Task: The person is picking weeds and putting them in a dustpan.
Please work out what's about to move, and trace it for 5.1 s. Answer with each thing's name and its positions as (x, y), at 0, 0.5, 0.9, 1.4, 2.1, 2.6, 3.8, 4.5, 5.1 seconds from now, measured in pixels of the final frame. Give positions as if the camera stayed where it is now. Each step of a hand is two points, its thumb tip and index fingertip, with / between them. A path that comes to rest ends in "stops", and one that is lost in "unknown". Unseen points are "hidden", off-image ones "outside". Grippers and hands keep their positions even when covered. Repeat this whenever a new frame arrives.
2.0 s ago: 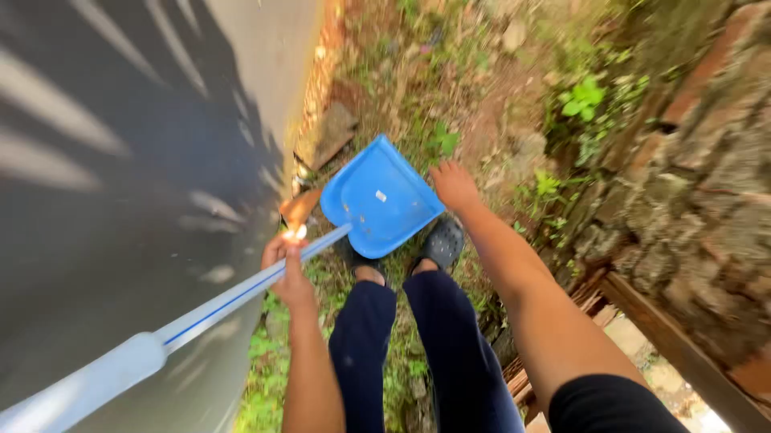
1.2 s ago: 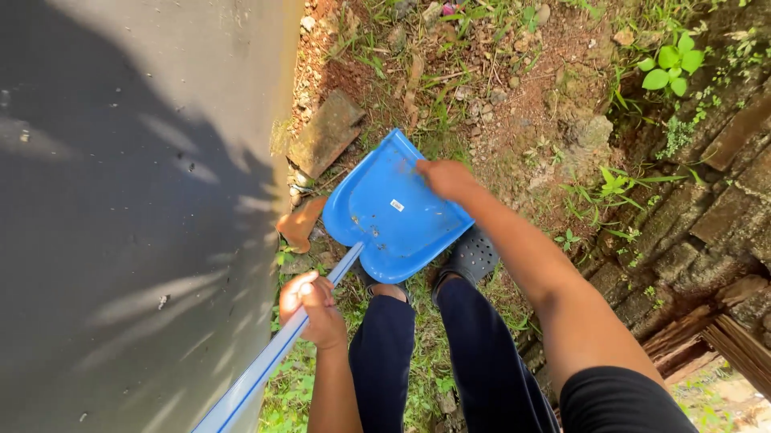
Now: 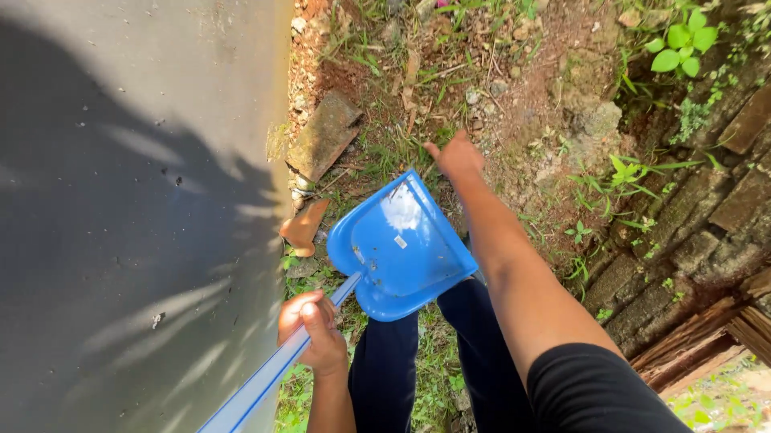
blue long-handled dustpan: (390, 250) (403, 253) (411, 249) (486, 238) (520, 220) (526, 227) (527, 227) (525, 230) (504, 241)
small tuft of grassy weeds: (443, 136) (411, 182) (438, 163) (619, 168) (524, 217) (574, 193) (570, 211) (568, 224) (532, 216)
left hand: (308, 305)/(315, 295) (317, 300)/(327, 294) (317, 299)/(327, 293) (379, 306)/(386, 295) (426, 271)/(429, 265) (424, 276)/(429, 270) (426, 280)/(431, 274) (421, 286)/(426, 280) (409, 303)/(410, 294)
right hand: (430, 145)/(460, 137) (420, 187)/(420, 178) (447, 170)/(449, 171) (600, 168)/(608, 167) (540, 225)/(543, 225) (592, 201)/(591, 206) (590, 215)/(605, 208) (590, 231)/(591, 234) (548, 214)/(550, 216)

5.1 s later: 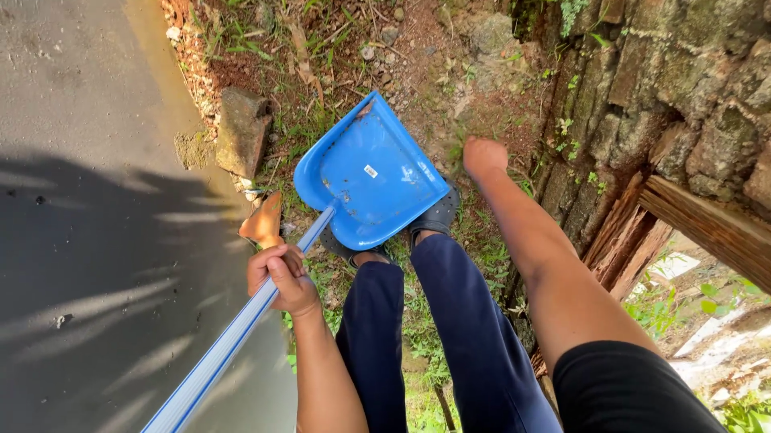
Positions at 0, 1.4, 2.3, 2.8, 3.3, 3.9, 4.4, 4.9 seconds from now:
blue long-handled dustpan: (361, 182) (351, 219) outside hidden hidden hidden hidden hidden
small tuft of grassy weeds: (459, 153) (476, 200) outside outside outside outside hidden hidden
left hand: (273, 260)/(283, 253) (272, 263)/(277, 254) outside unknown
right hand: (473, 147)/(477, 148) (473, 205)/(481, 206) outside outside outside outside outside outside

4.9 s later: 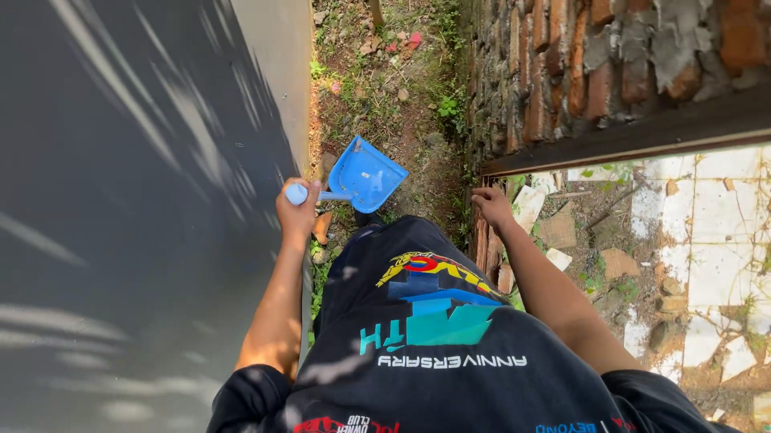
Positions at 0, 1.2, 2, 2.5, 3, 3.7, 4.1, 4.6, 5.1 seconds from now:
blue long-handled dustpan: (361, 179) (356, 64) (378, 85) (378, 90) (377, 93) (373, 92) (372, 95) (371, 94) (363, 103)
bunch of bright broad-leaved weeds: (448, 107) (448, 107) (448, 107) (448, 107) (445, 117) (433, 100) (431, 94) (434, 96) (390, 110)
left hand: (317, 181)/(310, 190) (319, 105)/(316, 104) (337, 107)/(343, 118) (337, 111)/(342, 121) (333, 114)/(337, 125) (329, 112)/(335, 122) (327, 115)/(331, 124) (326, 113)/(331, 123) (326, 125)/(331, 133)
right hand: (474, 195)/(473, 190) (457, 122)/(458, 120) (457, 124)/(457, 123) (437, 107)/(441, 105) (448, 121)/(450, 125) (434, 99)/(434, 95) (434, 91)/(438, 92) (433, 95)/(444, 91) (394, 109)/(393, 107)

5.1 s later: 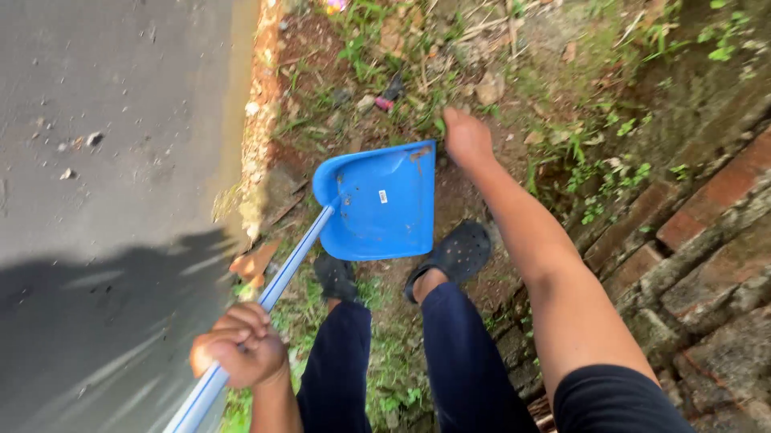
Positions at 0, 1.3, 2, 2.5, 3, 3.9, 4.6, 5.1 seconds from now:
blue long-handled dustpan: (370, 202) (305, 269) outside outside outside outside outside outside
bunch of bright broad-leaved weeds: (441, 124) (436, 173) outside outside outside outside outside outside
left hand: (214, 344)/(235, 340) (180, 364)/(192, 361) outside outside outside outside outside outside
right hand: (451, 126)/(451, 119) (445, 150)/(443, 151) outside outside outside outside outside outside

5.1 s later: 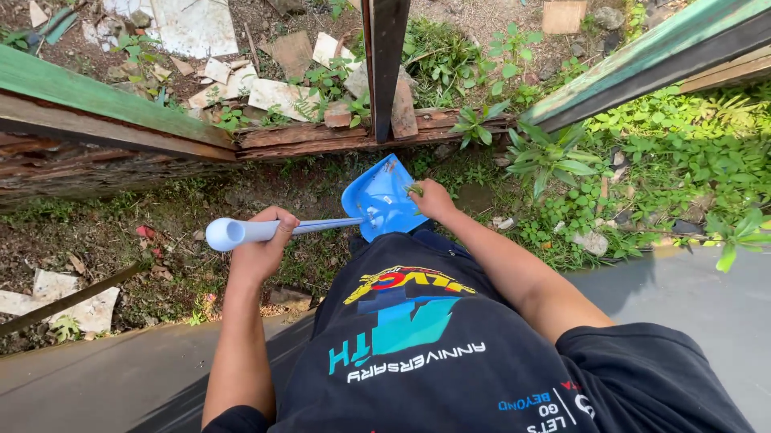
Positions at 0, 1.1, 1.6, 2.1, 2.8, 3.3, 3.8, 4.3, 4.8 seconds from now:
blue long-handled dustpan: (381, 202) (346, 233) (273, 202) (268, 168) (270, 162) (272, 159) stops
bunch of bright broad-leaved weeds: (414, 190) (341, 217) (266, 193) (263, 155) (265, 149) (267, 148) (270, 141) stops
handful of leafy weeds and ferns: hidden hidden hidden hidden (367, 133) (372, 113) (377, 95) (371, 108) (364, 120)
left hand: (293, 218)/(293, 227) (291, 302)/(294, 306) (253, 262)/(256, 267) (234, 255)/(238, 256) (218, 245)/(230, 251) (217, 243)/(228, 249) (215, 240)/(227, 246) stops
right hand: (409, 197)/(412, 192) (411, 198)/(418, 191) (360, 165)/(363, 162) (360, 128)/(361, 118) (346, 143)/(350, 146) (411, 121)/(413, 122) (383, 100)/(383, 98) (410, 124)/(407, 123) (360, 110)/(364, 107)

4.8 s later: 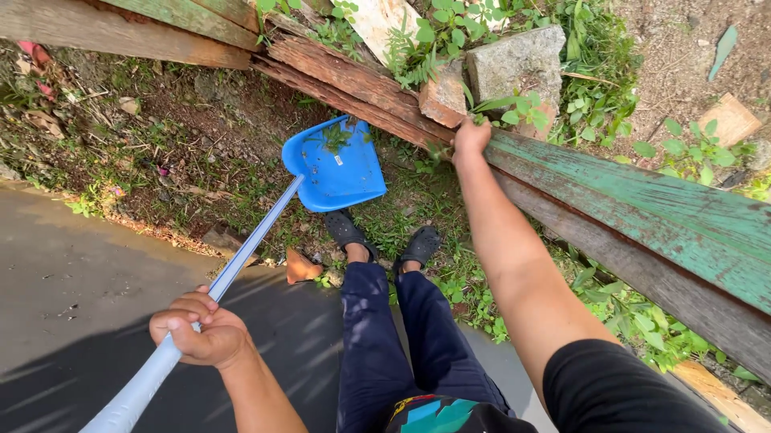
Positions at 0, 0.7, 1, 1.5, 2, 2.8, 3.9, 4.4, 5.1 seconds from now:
blue long-handled dustpan: (329, 167) (315, 156) (313, 155) (317, 129) (318, 120) (313, 116) (302, 117) (302, 116) (299, 122)
bunch of bright broad-leaved weeds: (334, 137) (323, 127) (322, 127) (326, 101) (326, 92) (322, 87) (309, 88) stops
handful of leafy weeds and ferns: (464, 130) (514, 90) (436, 74) (420, 56) (431, 37) (435, 54) (344, 26) (321, 32) (287, 22)
left hand: (171, 319)/(187, 322) (152, 303)/(168, 308) (146, 291)/(166, 294) (133, 278)/(154, 285) (132, 282)/(156, 285) (120, 277)/(150, 280) (125, 277)/(156, 281) (124, 276)/(154, 280) (119, 275)/(147, 280)
right hand: (469, 115)/(475, 112) (498, 94)/(500, 93) (428, 87)/(424, 76) (410, 72)/(412, 70) (436, 35)/(429, 37) (446, 48)/(449, 43) (351, 23)/(352, 19) (342, 43)/(324, 34) (286, 50)/(281, 26)

